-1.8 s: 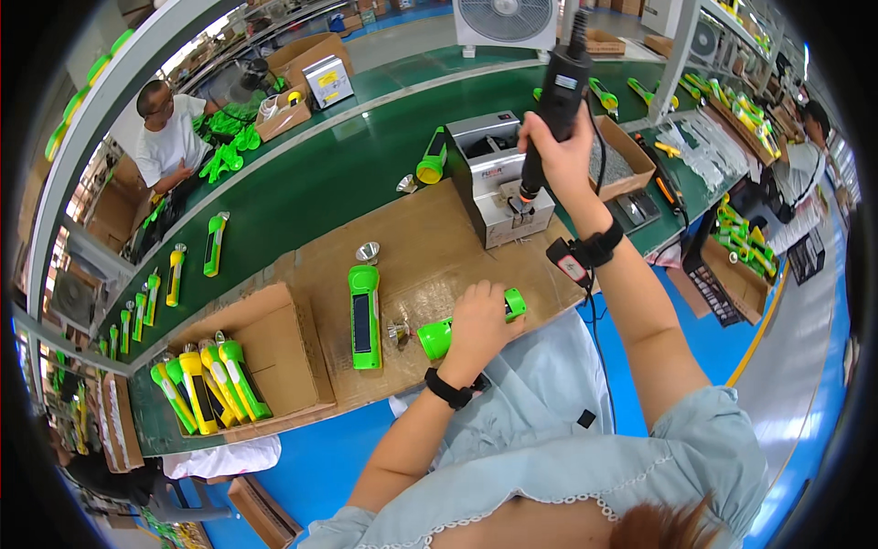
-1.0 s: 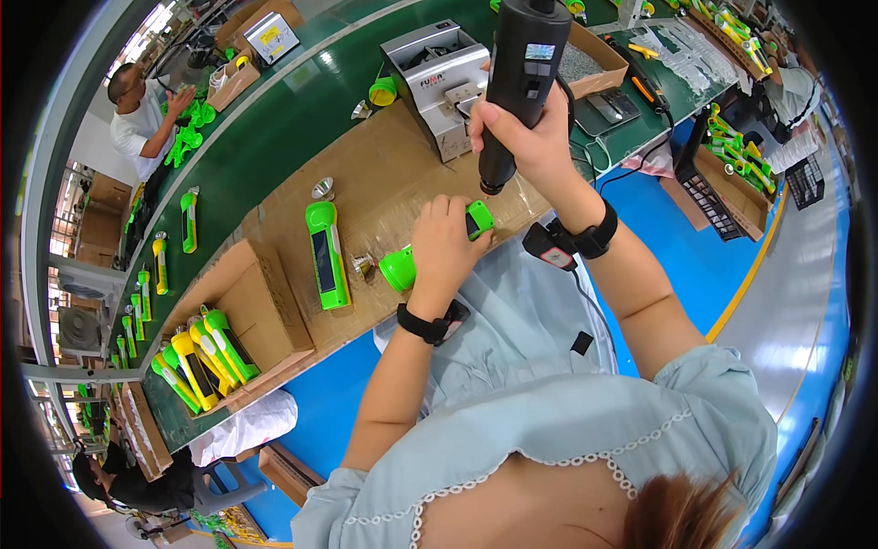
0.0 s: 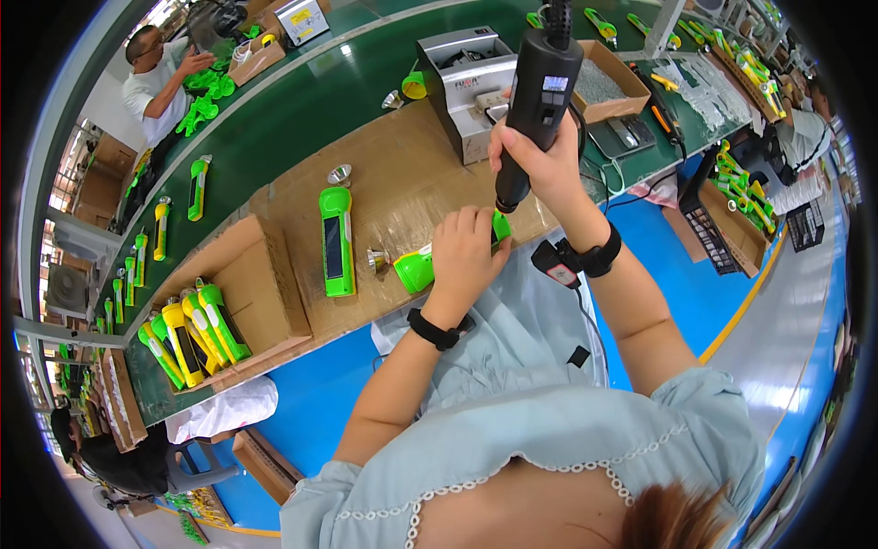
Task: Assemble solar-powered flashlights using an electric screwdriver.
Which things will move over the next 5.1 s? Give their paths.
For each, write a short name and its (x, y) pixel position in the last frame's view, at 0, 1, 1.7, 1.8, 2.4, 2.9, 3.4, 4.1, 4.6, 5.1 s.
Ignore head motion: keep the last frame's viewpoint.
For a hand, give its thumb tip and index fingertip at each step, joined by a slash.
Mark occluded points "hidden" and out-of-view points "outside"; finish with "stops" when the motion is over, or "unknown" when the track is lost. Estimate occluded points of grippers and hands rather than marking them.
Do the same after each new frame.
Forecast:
black electric screwdriver: (536, 107) (578, 63) (539, 80) (550, 114) (498, 157) (471, 144) (564, 28) (536, 119) (497, 137) (451, 129)
green solar flashlight: (451, 251) (446, 242) (455, 237) (463, 231) (457, 230) (454, 230) (464, 228) stops
left hand: (502, 239)/(490, 215) (501, 230)/(488, 208) (448, 262)/(430, 230) (453, 256)/(435, 225) (455, 253)/(436, 222) (451, 254)/(434, 221) (450, 257)/(432, 224) (432, 265)/(427, 225) (434, 266)/(427, 227) (442, 262)/(430, 224)
right hand: (491, 133)/(509, 95) (530, 73)/(547, 42) (507, 78)/(515, 55) (510, 123)/(516, 80) (453, 180)/(468, 128) (429, 182)/(447, 130) (520, 29)/(550, 22) (489, 127)/(502, 76) (454, 152)/(469, 97) (415, 160)/(422, 123)

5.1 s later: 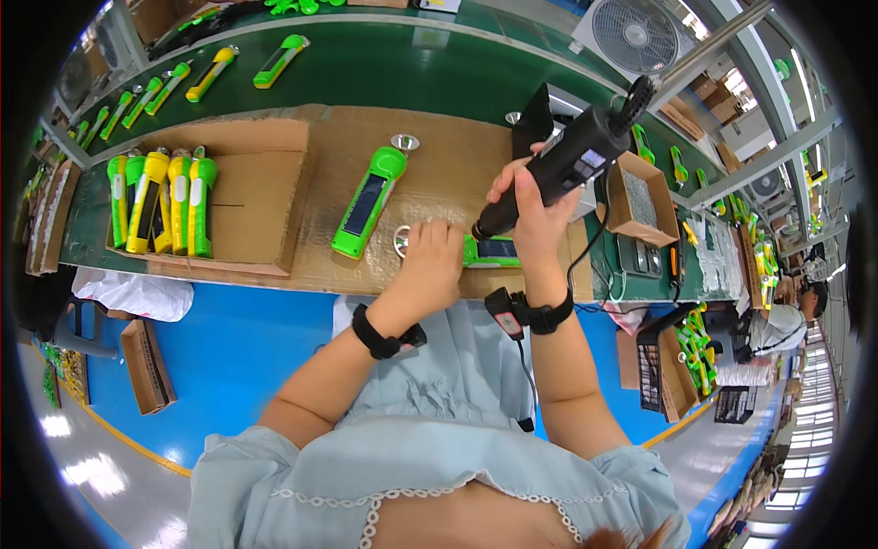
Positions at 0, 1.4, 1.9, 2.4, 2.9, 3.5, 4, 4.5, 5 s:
black electric screwdriver: (560, 167) (626, 254) (648, 130) (623, 212) (603, 202) (579, 177) (651, 123) (626, 169) (604, 172)
green solar flashlight: (480, 250) (525, 99) stops
green solar flashlight: (368, 203) (369, 208) (434, 253) (459, 235) (457, 236) (458, 232) (442, 238) (451, 247) (452, 251)
left hand: (449, 267)/(462, 229) (400, 252)/(382, 217) (428, 273)/(428, 233) (452, 250)/(451, 217) (449, 249)/(451, 217) (453, 247)/(450, 215) (487, 252)/(483, 221) (493, 266)/(495, 237) (493, 267)/(498, 239)
right hand: (517, 170)/(537, 145) (591, 244)/(625, 229) (636, 123)/(656, 121) (600, 198)/(640, 176) (569, 192)/(602, 180) (539, 185)/(577, 168) (627, 111)/(657, 117) (599, 160)/(623, 151) (568, 177)/(601, 165)

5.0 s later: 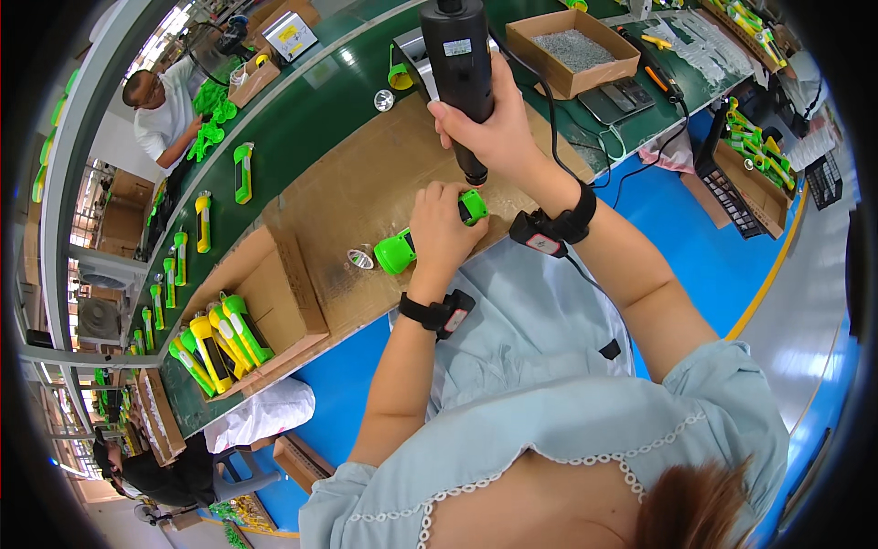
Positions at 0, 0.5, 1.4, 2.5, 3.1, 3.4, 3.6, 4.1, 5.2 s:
black electric screwdriver: (460, 75) (451, 79) (457, 81) (473, 89) (469, 97) (502, 79) outside (475, 17) (419, 131)
green solar flashlight: (431, 232) (433, 232) (439, 244) (441, 251) (439, 231) (436, 231) (429, 224) stops
left hand: (482, 216)/(466, 192) (483, 215)/(465, 192) (498, 226)/(477, 203) (492, 229)/(484, 209) (494, 213)/(467, 193) (494, 214)/(472, 194) (455, 207)/(438, 186) (428, 251)/(407, 227) (423, 249)/(407, 219)
right hand: (427, 114)/(456, 71) (420, 119)/(446, 79) (422, 121)/(462, 84) (432, 121)/(476, 86) (434, 138)/(457, 97) (459, 108)/(483, 56) (463, 15)/outside (445, 18)/(460, 4) (384, 163)/(387, 115)

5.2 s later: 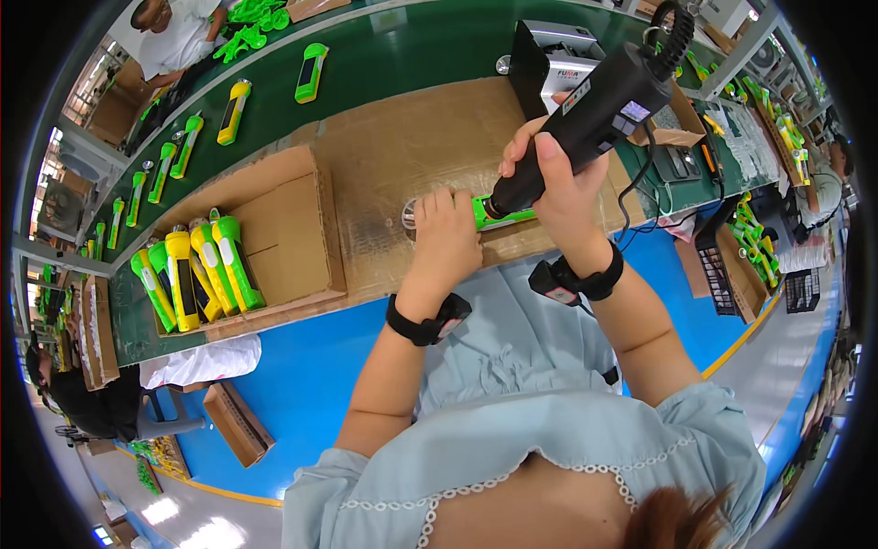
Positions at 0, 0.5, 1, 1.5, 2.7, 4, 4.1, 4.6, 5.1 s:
black electric screwdriver: (583, 126) (548, 120) (680, 89) (633, 49) (521, 98) (662, 126) (671, 127) (702, 157) (673, 139)
green solar flashlight: (486, 211) (482, 214) (503, 209) (505, 208) (491, 211) (476, 55) stops
green solar flashlight: (310, 73) (310, 73) (310, 73) (310, 73) (310, 73) (310, 73) (328, 45) (260, 81) outside
yellow and green solar flashlight: (233, 113) (233, 113) (233, 113) (233, 113) (233, 113) (233, 113) (233, 113) (239, 86) outside
left hand: (474, 233)/(472, 197) (470, 236)/(470, 197) (463, 239)/(461, 198) (461, 241)/(463, 200) (463, 234)/(466, 195) (420, 66)/(371, 59) (349, 80)/(307, 73) (277, 106)/(247, 111) (404, 40)/(367, 44)
right hand: (537, 137)/(549, 93) (489, 152)/(519, 109) (619, 75)/(652, 60) (609, 34)/(627, 31) (469, 124)/(486, 99) (611, 124)/(635, 90) (624, 125)/(646, 94) (668, 149)/(686, 128) (635, 136)/(654, 109)

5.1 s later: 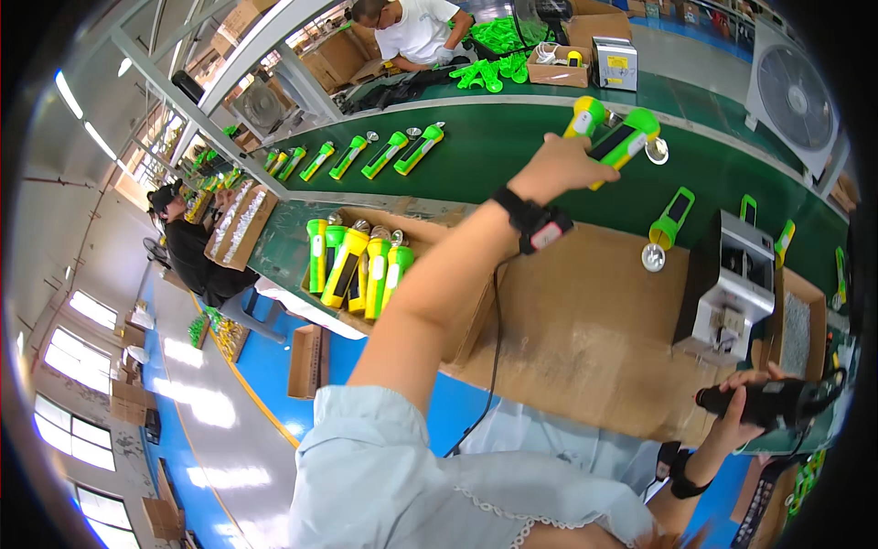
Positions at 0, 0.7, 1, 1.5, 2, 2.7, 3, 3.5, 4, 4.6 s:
black electric screwdriver: (766, 404) (764, 410) (803, 336) (795, 298) (783, 306) (749, 379) (739, 363) (795, 389) (795, 315) (747, 386)
green solar flashlight: (620, 147) (544, 319) (567, 303) (599, 391) (618, 380) (619, 379) (618, 379) (613, 378) (602, 392) (601, 394)
yellow and green solar flashlight: (576, 133) (503, 317) stops
left hand: (615, 182)/(584, 163) (534, 342)/(506, 323) (548, 326)/(537, 301) (583, 413)/(609, 381) (629, 392)/(636, 361) (636, 386)/(646, 352) (635, 389)/(643, 355) (643, 397)/(654, 368) (636, 408)/(646, 383) (637, 407)/(647, 385)
right hand: (739, 385)/(772, 364) (726, 399)/(756, 392) (776, 322)/(792, 317) (776, 285)/(796, 279) (762, 297)/(777, 290) (708, 365)/(749, 354) (690, 360)/(740, 340) (780, 360)/(801, 352) (778, 297)/(796, 285) (716, 370)/(748, 335)

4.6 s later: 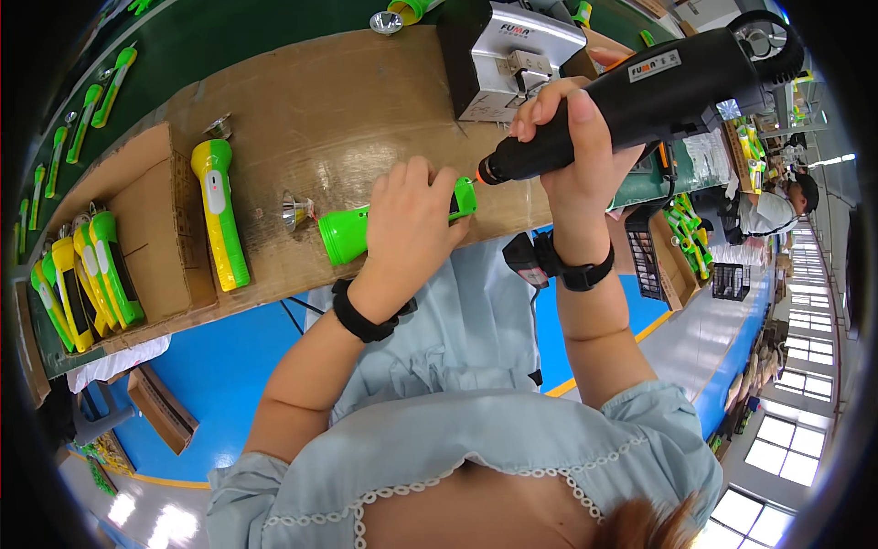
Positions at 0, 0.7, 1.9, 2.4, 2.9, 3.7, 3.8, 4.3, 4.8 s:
black electric screwdriver: (631, 107) (571, 85) (637, 67) (570, 187) (534, 145) (631, 182) (725, 153) (633, 32) (639, 121)
green solar flashlight: (399, 220) (399, 215) (397, 209) (392, 208) (387, 209) (401, 215) (418, 210) (419, 216) (427, 215)
left hand: (458, 213)/(454, 181) (465, 213)/(453, 173) (387, 240)/(370, 197) (386, 232)/(365, 193) (381, 233)/(367, 191) (387, 244)/(378, 202) (388, 245)/(382, 199) (379, 250)/(380, 199) (371, 245)/(380, 192)
right hand: (569, 97)/(591, 47) (499, 94)/(519, 57) (618, 41)/(625, 9) (503, 208)/(544, 73) (417, 179)/(464, 88) (511, 203)/(555, 87) (655, 140)/(674, 63) (613, 6)/outside (578, 106)/(604, 40)

